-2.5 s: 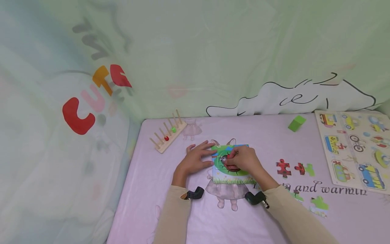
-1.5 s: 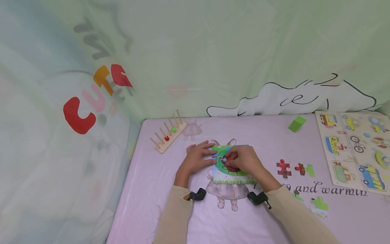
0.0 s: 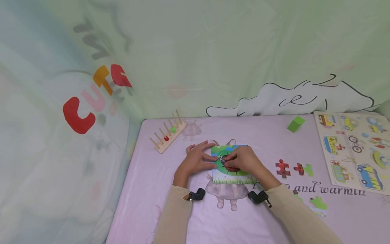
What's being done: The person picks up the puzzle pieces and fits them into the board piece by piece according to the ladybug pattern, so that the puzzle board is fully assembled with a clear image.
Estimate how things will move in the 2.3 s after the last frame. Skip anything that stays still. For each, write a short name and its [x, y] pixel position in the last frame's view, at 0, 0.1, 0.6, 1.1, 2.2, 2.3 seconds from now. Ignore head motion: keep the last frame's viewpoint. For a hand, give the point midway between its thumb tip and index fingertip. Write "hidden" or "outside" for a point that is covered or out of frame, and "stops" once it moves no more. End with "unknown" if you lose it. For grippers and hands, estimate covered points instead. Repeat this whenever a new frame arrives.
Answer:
right hand: [233, 162] [233, 162] [234, 163] [234, 162] [254, 155] [259, 155]

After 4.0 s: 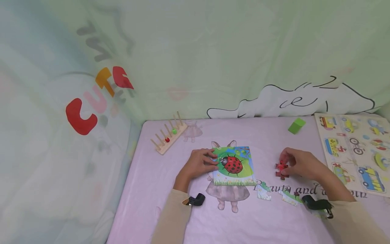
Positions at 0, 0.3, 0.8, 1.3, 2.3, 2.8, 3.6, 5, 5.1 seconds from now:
red black-spotted puzzle piece: [282, 170] [279, 168] [265, 165] [251, 162] [234, 163] stops
right hand: [288, 167] [285, 162] [272, 158] [259, 156] [245, 161] stops

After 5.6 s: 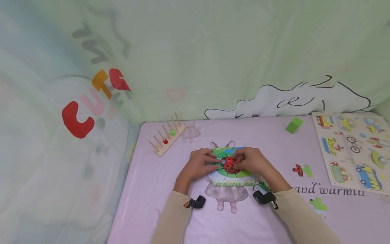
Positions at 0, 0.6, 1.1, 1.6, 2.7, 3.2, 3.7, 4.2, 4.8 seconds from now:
left hand: [229, 164] [236, 164] [237, 166] stops
right hand: [242, 163] [241, 164] [241, 165] [242, 166] [243, 165] [243, 165] [243, 164] [264, 161] [301, 163]

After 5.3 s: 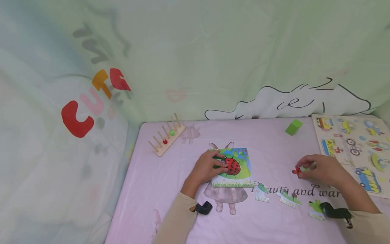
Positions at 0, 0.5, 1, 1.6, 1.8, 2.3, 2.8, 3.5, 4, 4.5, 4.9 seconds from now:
red and green puzzle piece: [302, 171] [301, 168] [280, 168] [249, 165] [244, 165] stops
left hand: [235, 168] [236, 168] [236, 168] [236, 168] [236, 168] [236, 168] [236, 168] [236, 168] [244, 166] [247, 164] [246, 163]
right hand: [306, 171] [303, 171] [283, 166] [262, 161] [257, 162] [254, 163] stops

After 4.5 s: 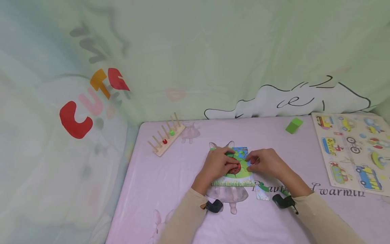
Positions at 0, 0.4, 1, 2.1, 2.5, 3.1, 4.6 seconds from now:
left hand: [247, 163] [247, 162] [247, 162] [247, 164] [247, 165] [247, 166] [226, 172]

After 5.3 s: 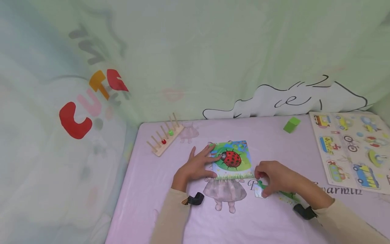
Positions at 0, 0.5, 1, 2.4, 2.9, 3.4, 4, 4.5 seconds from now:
white and green corner puzzle piece: [260, 189] [263, 184] [259, 171] [221, 166] [221, 167] [220, 167] [221, 171] [221, 171]
right hand: [268, 189] [269, 184] [267, 170] [233, 163] [232, 165] [232, 166] [233, 170] [233, 170]

